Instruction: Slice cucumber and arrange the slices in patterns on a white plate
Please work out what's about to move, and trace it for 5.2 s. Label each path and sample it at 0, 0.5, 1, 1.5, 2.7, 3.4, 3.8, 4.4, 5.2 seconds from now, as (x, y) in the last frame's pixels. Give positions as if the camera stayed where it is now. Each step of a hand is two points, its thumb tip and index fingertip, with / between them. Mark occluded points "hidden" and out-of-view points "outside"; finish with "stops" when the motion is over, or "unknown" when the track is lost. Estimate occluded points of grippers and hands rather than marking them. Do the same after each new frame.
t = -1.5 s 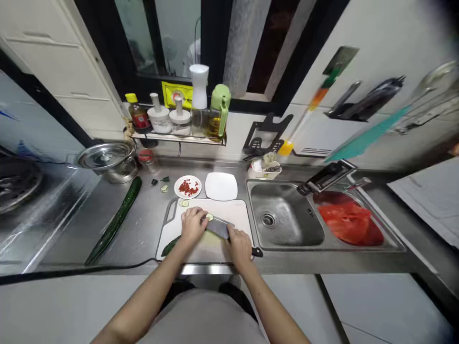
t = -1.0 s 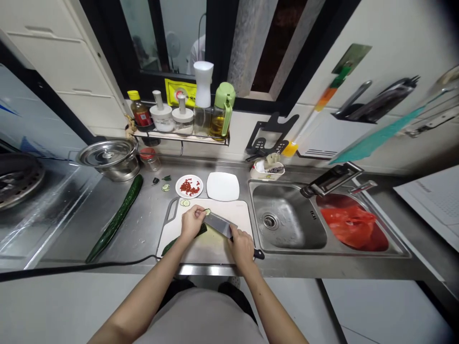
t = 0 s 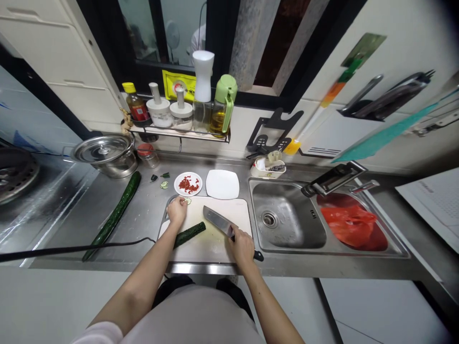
kitchen knife with black handle: (227, 227) (226, 227) (226, 228) (224, 227) (210, 232) (209, 232) (213, 243) (209, 234) (208, 234)
left hand: (185, 202)/(184, 201) (187, 201)/(187, 200) (188, 201)/(187, 200) (187, 209)/(188, 207) (197, 225)/(201, 221) stops
right hand: (232, 237)/(232, 227) (232, 237)/(231, 226) (232, 238)/(231, 227) (230, 237)/(229, 230) (214, 237)/(213, 237) (213, 239)/(212, 238) (217, 251)/(215, 248) (215, 244)/(212, 241) (213, 243)/(210, 240)

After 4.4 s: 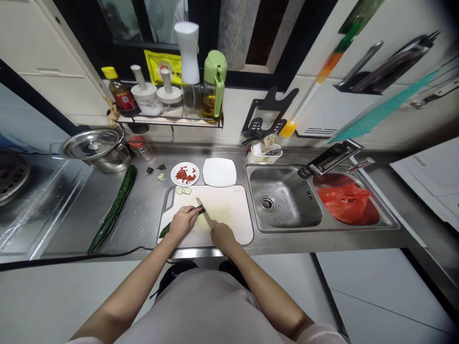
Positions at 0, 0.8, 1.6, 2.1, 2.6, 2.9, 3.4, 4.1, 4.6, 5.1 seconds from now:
kitchen knife with black handle: (209, 221) (208, 221) (208, 220) (205, 214) (207, 218) (210, 224) (212, 230) (222, 227) (225, 221) (225, 219)
left hand: (198, 214)/(202, 209) (198, 213)/(202, 209) (198, 212)/(202, 208) (198, 212)/(202, 209) (198, 212)/(202, 209) (198, 212)/(202, 209) (198, 213)/(202, 209) (197, 212)/(200, 207) (194, 207)/(195, 203) (199, 204)/(200, 199)
right hand: (215, 229)/(213, 227) (214, 229)/(211, 226) (215, 229)/(212, 227) (211, 222)/(208, 220) (213, 225)/(210, 222) (217, 232)/(213, 230) (219, 237)/(216, 234) (228, 233)/(225, 233) (229, 228)/(228, 219) (229, 228)/(228, 214)

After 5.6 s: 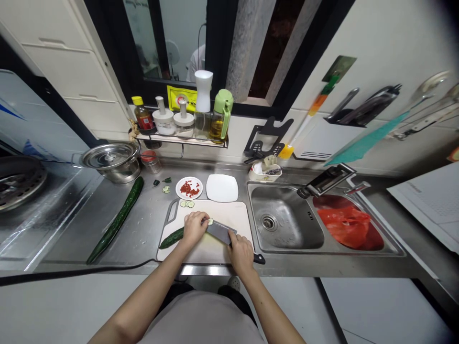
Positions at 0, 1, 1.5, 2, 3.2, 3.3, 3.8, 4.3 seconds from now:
kitchen knife with black handle: (228, 236) (231, 234) (231, 233) (227, 232) (215, 234) (212, 233) (210, 233) (216, 245)
thin cucumber slice: (210, 221) (193, 204) stops
left hand: (208, 220)/(209, 219) (189, 205)/(190, 203) (190, 205)/(191, 203) (186, 214)/(186, 213) (199, 228)/(201, 226) (199, 229)/(202, 226) stops
right hand: (230, 245)/(230, 230) (236, 244)/(235, 231) (236, 242)/(235, 232) (233, 240)/(232, 233) (218, 238)/(217, 240) (216, 239)/(215, 239) (215, 240)/(213, 240) (221, 251)/(218, 251)

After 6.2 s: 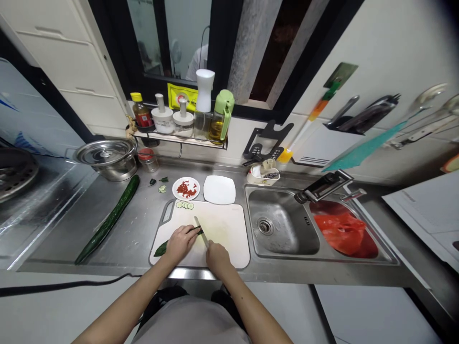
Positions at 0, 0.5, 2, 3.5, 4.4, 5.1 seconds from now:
kitchen knife with black handle: (206, 241) (205, 238) (204, 237) (212, 234) (218, 235) (222, 234)
thin cucumber slice: hidden hidden hidden hidden (203, 220) (197, 212)
left hand: (196, 234)/(200, 229) (196, 234)/(201, 229) (196, 235)/(201, 229) (196, 236)/(200, 230) (201, 222)/(203, 216) (193, 212)/(195, 210)
right hand: (212, 249)/(209, 247) (210, 246)/(207, 244) (210, 245)/(207, 243) (216, 238)/(214, 238) (219, 244)/(218, 229) (227, 244)/(227, 230)

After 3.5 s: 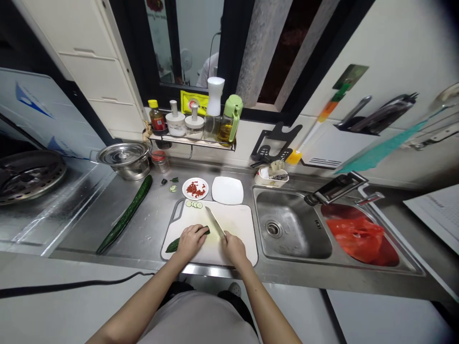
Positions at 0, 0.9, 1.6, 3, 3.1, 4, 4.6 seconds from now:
kitchen knife with black handle: (221, 233) (226, 234) (230, 233) (232, 234) (232, 234) (230, 234) (224, 234)
thin cucumber slice: hidden (212, 219) (207, 211) (203, 205) stops
left hand: (205, 234)/(209, 229) (210, 221)/(212, 215) (203, 211)/(204, 209) (200, 205)/(201, 206) (199, 204)/(201, 204) (199, 227)/(200, 227) (203, 233)/(204, 229)
right hand: (225, 237)/(223, 237) (228, 243)/(227, 228) (235, 243)/(235, 230) (236, 243)/(237, 232) (236, 244)/(237, 232) (232, 243)/(232, 234) (226, 240)/(225, 243)

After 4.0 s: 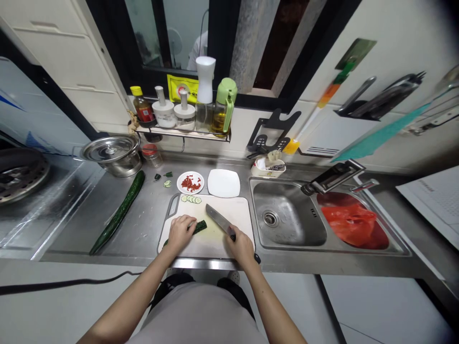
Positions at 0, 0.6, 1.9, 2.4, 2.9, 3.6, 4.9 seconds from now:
kitchen knife with black handle: (227, 227) (221, 228) (210, 229) (214, 239) (210, 232) (212, 236) (212, 237)
right hand: (230, 236)/(229, 227) (223, 234)/(222, 236) (215, 236)/(213, 235) (219, 248)/(217, 246) (217, 242)/(214, 240) (217, 245)/(215, 243) (218, 247)/(215, 245)

